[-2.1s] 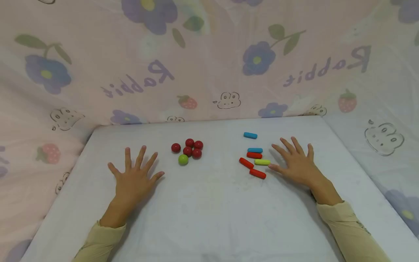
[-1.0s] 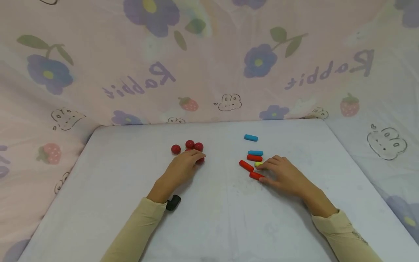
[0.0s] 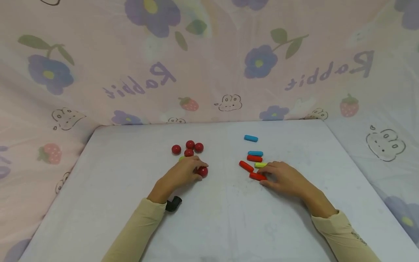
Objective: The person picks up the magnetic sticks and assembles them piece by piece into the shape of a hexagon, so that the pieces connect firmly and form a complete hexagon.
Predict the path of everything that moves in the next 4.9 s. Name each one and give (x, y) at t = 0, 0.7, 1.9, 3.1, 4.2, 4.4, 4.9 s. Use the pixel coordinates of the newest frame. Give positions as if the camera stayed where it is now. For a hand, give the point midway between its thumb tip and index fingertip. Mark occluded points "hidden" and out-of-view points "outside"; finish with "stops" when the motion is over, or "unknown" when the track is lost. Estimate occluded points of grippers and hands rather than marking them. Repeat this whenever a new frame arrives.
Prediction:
red magnetic ball: (203, 172) (191, 184) (193, 185) (197, 186) (198, 189) (196, 190) (189, 188)
red magnetic stick: (258, 177) (253, 178) (240, 178) (211, 186) (212, 189) (208, 191) (202, 187)
left hand: (206, 174) (196, 187) (195, 188) (199, 189) (201, 192) (199, 193) (191, 190)
right hand: (262, 181) (257, 182) (245, 183) (215, 190) (215, 193) (214, 190) (208, 162)

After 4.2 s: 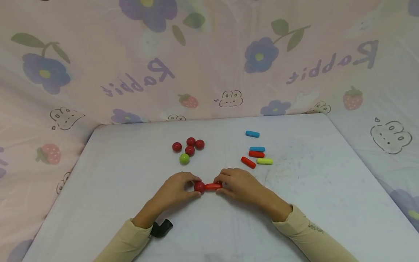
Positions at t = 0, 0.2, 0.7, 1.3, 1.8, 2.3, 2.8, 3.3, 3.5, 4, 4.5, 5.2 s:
red magnetic ball: (200, 187) (198, 188) (190, 186) (190, 186) (190, 186) (190, 186) (190, 186) (190, 186) (190, 186) (190, 185) (190, 185) (194, 185)
red magnetic stick: (213, 187) (210, 188) (204, 185) (204, 184) (204, 184) (204, 184) (204, 184) (203, 184) (203, 184) (204, 183) (204, 184) (207, 182)
red magnetic ball: (200, 145) (200, 145) (200, 145) (200, 145) (202, 144) (205, 147) (207, 152) (217, 160) (223, 163) (226, 170) (223, 176) (223, 180)
left hand: (202, 190) (200, 190) (192, 188) (192, 189) (193, 189) (193, 189) (193, 190) (193, 190) (193, 189) stops
right hand: (217, 190) (216, 187) (209, 160) (203, 150) (204, 150) (206, 150) (206, 155) (216, 163) (223, 165) (226, 174) (224, 180) (223, 184)

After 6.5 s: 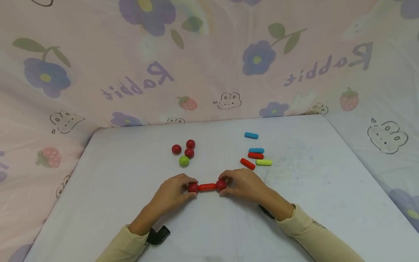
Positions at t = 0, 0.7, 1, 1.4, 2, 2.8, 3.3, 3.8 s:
red magnetic ball: (193, 188) (188, 194) (183, 192) (180, 190) stops
red magnetic stick: (207, 187) (201, 194) (196, 193) (192, 190) stops
red magnetic ball: (221, 186) (215, 193) (210, 193) (206, 189) (205, 188) stops
red magnetic stick: (247, 164) (247, 164) (247, 164) (247, 164) (247, 163) (244, 168) (237, 172) (227, 180)
right hand: (221, 189) (217, 196) (220, 191) (246, 165) (250, 168) (247, 171) (240, 175) (229, 183)

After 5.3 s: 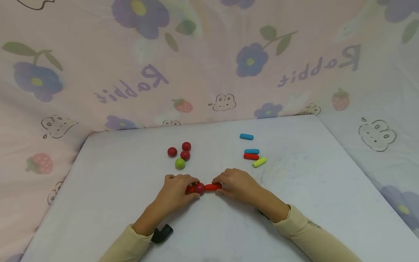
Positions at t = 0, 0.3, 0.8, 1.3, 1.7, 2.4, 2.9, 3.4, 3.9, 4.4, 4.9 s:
red magnetic stick: (190, 189) (189, 188) (182, 185) stops
red magnetic ball: (200, 188) (197, 187) (191, 184) stops
red magnetic stick: (213, 187) (211, 188) (204, 183) stops
red magnetic ball: (187, 146) (187, 146) (187, 146) (187, 146) (187, 146) (187, 146) (186, 146) (187, 145) (197, 145) (207, 156) (219, 172)
left hand: (200, 191) (200, 190) (193, 187) stops
right hand: (217, 190) (217, 191) (216, 182) (212, 185) (212, 185) (194, 150) (185, 145) (187, 145) (197, 146) (208, 157) (220, 174)

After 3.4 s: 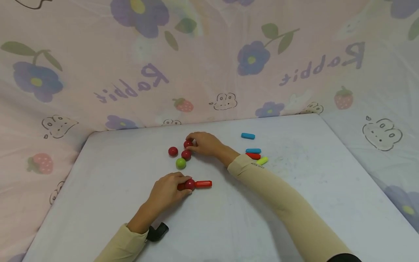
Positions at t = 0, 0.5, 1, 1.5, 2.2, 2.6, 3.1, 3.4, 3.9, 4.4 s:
red magnetic ball: (188, 145) (198, 145) (208, 156) (220, 173) (218, 185) stops
right hand: (188, 145) (198, 146) (209, 157) (221, 174) (220, 188) (219, 190) (219, 187) (219, 187) (249, 160) (255, 157)

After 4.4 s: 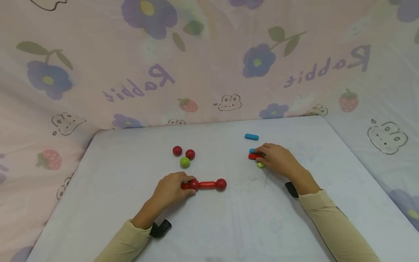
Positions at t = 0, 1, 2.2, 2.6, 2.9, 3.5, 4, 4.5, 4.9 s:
red magnetic stick: (185, 186) (185, 186) (181, 184) (181, 184) (181, 183) (182, 184) (181, 185) (163, 193) (164, 194)
red magnetic stick: (208, 185) (207, 185) (203, 181) (203, 181) (204, 181) (204, 182) (203, 183) (200, 189) hidden
red magnetic ball: (221, 184) (221, 184) (216, 180) (216, 180) (217, 179) (217, 181) (216, 182) (213, 187) (208, 191)
red magnetic stick: (255, 156) (253, 157) (239, 167) (235, 172) (233, 176) (231, 178) (229, 178) (226, 184) (221, 189)
left hand: (196, 188) (196, 187) (192, 185) (192, 185) (193, 185) (193, 185) (192, 186) (203, 192) (212, 194)
right hand: (258, 157) (255, 158) (240, 169) (235, 175) (232, 179) (230, 182) (230, 183) (227, 188) (224, 193)

